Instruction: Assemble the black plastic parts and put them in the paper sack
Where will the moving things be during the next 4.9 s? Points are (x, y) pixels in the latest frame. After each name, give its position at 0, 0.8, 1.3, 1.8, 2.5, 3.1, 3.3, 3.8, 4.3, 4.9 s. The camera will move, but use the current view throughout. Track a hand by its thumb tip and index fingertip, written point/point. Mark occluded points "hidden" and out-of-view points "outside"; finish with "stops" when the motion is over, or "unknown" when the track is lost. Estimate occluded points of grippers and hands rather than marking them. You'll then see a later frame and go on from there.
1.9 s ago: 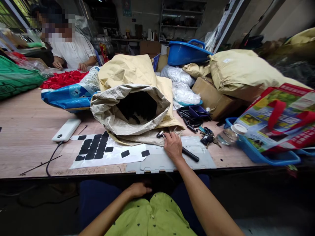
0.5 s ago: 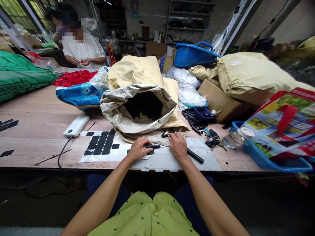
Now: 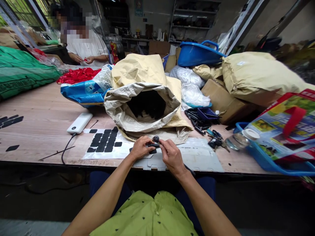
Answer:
small hammer with black handle: (174, 158) (188, 152) (188, 152) (189, 151) (189, 151) (189, 151) (189, 151) (189, 152) (178, 157) (176, 160)
black plastic part: (153, 145) (154, 147) (155, 148) (170, 184) hidden hidden hidden hidden hidden hidden
left hand: (150, 148)/(149, 146) (145, 150)/(149, 145) (147, 152)/(150, 147) (159, 181)/(161, 179) (152, 200)/(153, 195) unknown
right hand: (157, 146)/(153, 141) (168, 139)/(165, 135) (169, 140)/(167, 136) (169, 140)/(167, 136) (169, 140)/(167, 136) (169, 140)/(167, 136) (169, 140)/(167, 136) (169, 140)/(167, 136) (163, 143)/(159, 139) (159, 147)/(156, 142)

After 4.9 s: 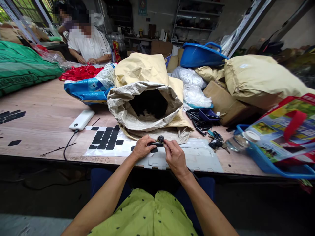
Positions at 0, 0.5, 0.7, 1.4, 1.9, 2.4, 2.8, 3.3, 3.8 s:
small hammer with black handle: (178, 159) (190, 153) stops
left hand: (150, 146)/(152, 144) (148, 148)/(151, 144) (148, 148)/(151, 143) (154, 150)/(155, 147) (161, 193)/(163, 189) (151, 185)/(152, 176) (162, 131)/(163, 134) (153, 117)/(151, 116) (152, 147)/(152, 144)
right hand: (161, 147)/(157, 141) (171, 139)/(169, 135) (173, 139)/(171, 136) stops

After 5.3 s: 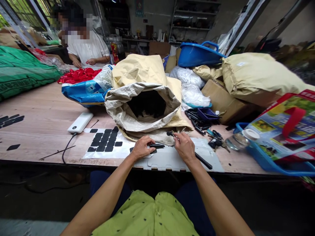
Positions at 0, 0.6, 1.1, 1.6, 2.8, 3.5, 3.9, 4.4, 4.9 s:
small hammer with black handle: (192, 151) (192, 150) (192, 151) (192, 150) (193, 151) (191, 153) (175, 157) (182, 158) (189, 148)
black plastic part: (156, 146) (156, 146) (170, 194) hidden hidden hidden hidden hidden hidden
black plastic part: hidden hidden hidden hidden (151, 122) (154, 145) stops
left hand: (149, 149)/(150, 145) (149, 149)/(149, 145) (160, 195)/(161, 189) unknown
right hand: (171, 138)/(169, 134) (172, 139)/(171, 136) (172, 139)/(171, 136) (173, 139)/(171, 136) (173, 139)/(171, 136) (172, 139)/(169, 135) (158, 145)/(154, 140) (163, 144)/(159, 140) (170, 138)/(168, 135)

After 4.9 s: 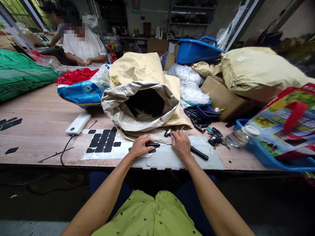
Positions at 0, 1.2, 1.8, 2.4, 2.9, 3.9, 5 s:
small hammer with black handle: (188, 147) (189, 147) (189, 148) (189, 147) (189, 147) (175, 157) (186, 144)
black plastic part: hidden hidden hidden (158, 133) (157, 145) (151, 144) (155, 144)
right hand: (169, 137)/(167, 134) (169, 137)/(167, 134) (169, 137)/(168, 134) (169, 137)/(167, 134) (168, 137)/(167, 134) (156, 145)/(152, 142) (166, 136)/(165, 134)

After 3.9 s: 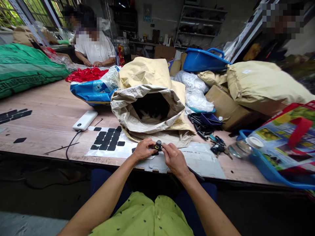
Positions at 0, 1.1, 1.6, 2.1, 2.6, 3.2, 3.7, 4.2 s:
small hammer with black handle: (179, 162) (190, 150) stops
black plastic part: hidden hidden hidden hidden hidden hidden (148, 124) (156, 149)
left hand: (152, 151)/(153, 148) (153, 148)/(153, 147) (155, 185)/(157, 180) (152, 205)/(154, 202) (139, 112)/(135, 108) (148, 124)/(144, 115) (143, 127)/(144, 124) (153, 152)/(153, 148)
right hand: (160, 148)/(157, 145) (170, 140)/(169, 138) (170, 140)/(169, 139) (170, 140)/(169, 139) (170, 140)/(169, 139) stops

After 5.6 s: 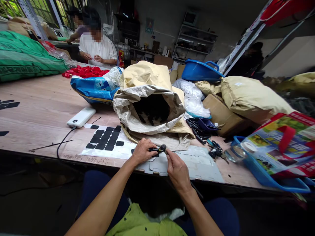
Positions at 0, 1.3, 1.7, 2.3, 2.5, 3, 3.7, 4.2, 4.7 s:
small hammer with black handle: (180, 172) (193, 157) (193, 158) (193, 157) (193, 158) (194, 157) (179, 166) (191, 165) (191, 156)
black plastic part: hidden hidden hidden hidden (157, 123) (158, 149) (156, 148) (159, 150) (159, 148)
left hand: (153, 153)/(153, 149) (148, 185)/(149, 178) unknown
right hand: (166, 157)/(162, 148) (174, 145)/(172, 143) (174, 145)/(173, 143) (174, 146)/(173, 143) (174, 145)/(173, 143) (175, 146)/(172, 143) (164, 151)/(159, 147) (173, 147)/(170, 143) (172, 146)/(171, 143)

